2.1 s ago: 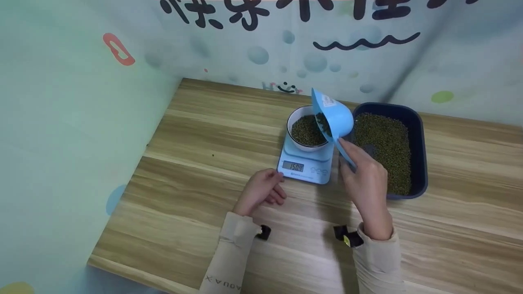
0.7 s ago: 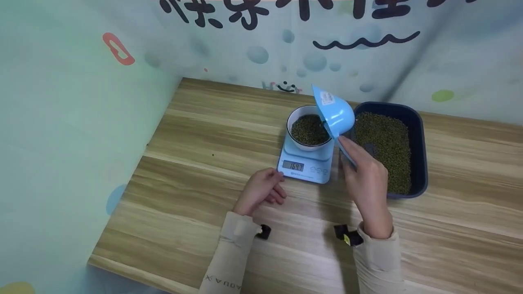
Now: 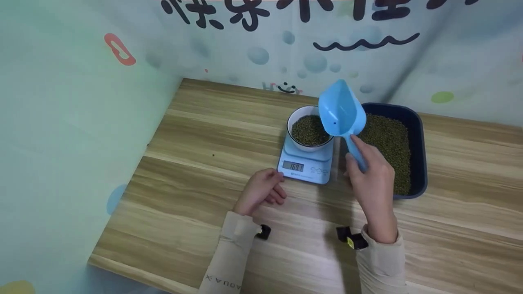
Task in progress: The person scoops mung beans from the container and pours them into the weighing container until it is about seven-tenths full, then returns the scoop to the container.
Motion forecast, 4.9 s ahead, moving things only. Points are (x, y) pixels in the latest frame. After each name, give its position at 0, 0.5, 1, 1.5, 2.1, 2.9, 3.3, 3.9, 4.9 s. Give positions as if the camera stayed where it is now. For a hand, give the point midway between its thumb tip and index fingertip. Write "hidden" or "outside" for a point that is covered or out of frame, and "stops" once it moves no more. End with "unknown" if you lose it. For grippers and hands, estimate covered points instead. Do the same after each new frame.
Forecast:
light blue plastic scoop: (344, 119) (338, 121) (375, 129) (386, 144) (412, 161) (406, 172) (398, 160) (388, 149) (379, 140)
right hand: (348, 139) (353, 142) (388, 149) (416, 157) (448, 165) (439, 160) (423, 154) (406, 154) (392, 150)

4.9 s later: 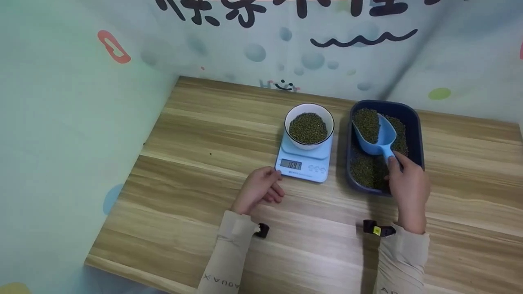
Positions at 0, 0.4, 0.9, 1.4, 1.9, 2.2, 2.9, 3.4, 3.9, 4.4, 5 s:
light blue plastic scoop: (377, 137) (376, 136) (376, 136) (381, 135) (393, 132) (396, 127) (385, 121) (370, 115) (356, 116) (349, 118) (341, 124)
right hand: (390, 147) (389, 149) (381, 152) (386, 148) (398, 146) (401, 144) (395, 139) (385, 134) (377, 135) (370, 136) (361, 141)

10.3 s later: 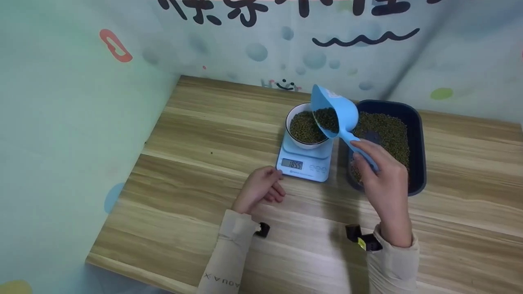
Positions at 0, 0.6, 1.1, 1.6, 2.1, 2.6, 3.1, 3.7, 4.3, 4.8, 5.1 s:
light blue plastic scoop: (339, 119) (336, 119) (336, 118) (339, 117) (340, 115) (346, 115) (376, 115) (404, 149) (393, 155) (383, 142) (380, 138)
right hand: (351, 143) (349, 143) (348, 143) (350, 143) (350, 142) (363, 139) (401, 139) (435, 156) (417, 159) (401, 147) (396, 145)

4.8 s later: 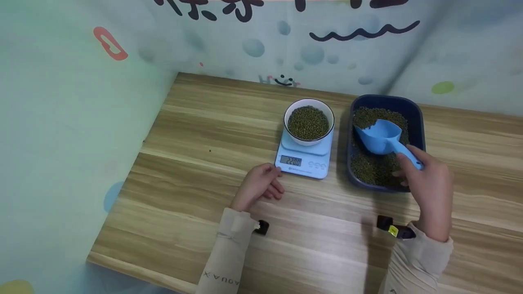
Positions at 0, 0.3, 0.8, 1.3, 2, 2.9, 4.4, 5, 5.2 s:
light blue plastic scoop: (382, 138) (380, 134) (378, 132) (379, 134) (385, 132) (395, 113) (338, 118) (337, 117) (334, 118)
right hand: (401, 143) (395, 141) (387, 150) (389, 148) (399, 147) (409, 141) (355, 140) (352, 139) (348, 140)

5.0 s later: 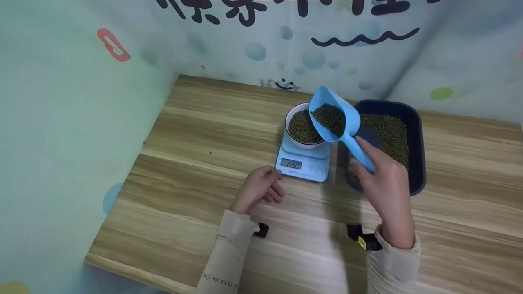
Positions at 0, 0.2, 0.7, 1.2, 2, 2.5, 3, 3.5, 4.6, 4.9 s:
light blue plastic scoop: (338, 121) (335, 121) (335, 121) (333, 122) (330, 124) (332, 121) (333, 116) (326, 115) (333, 107) (332, 108)
right hand: (353, 143) (349, 143) (348, 143) (348, 144) (344, 146) (343, 145) (342, 139) (337, 137) (344, 132) (344, 133)

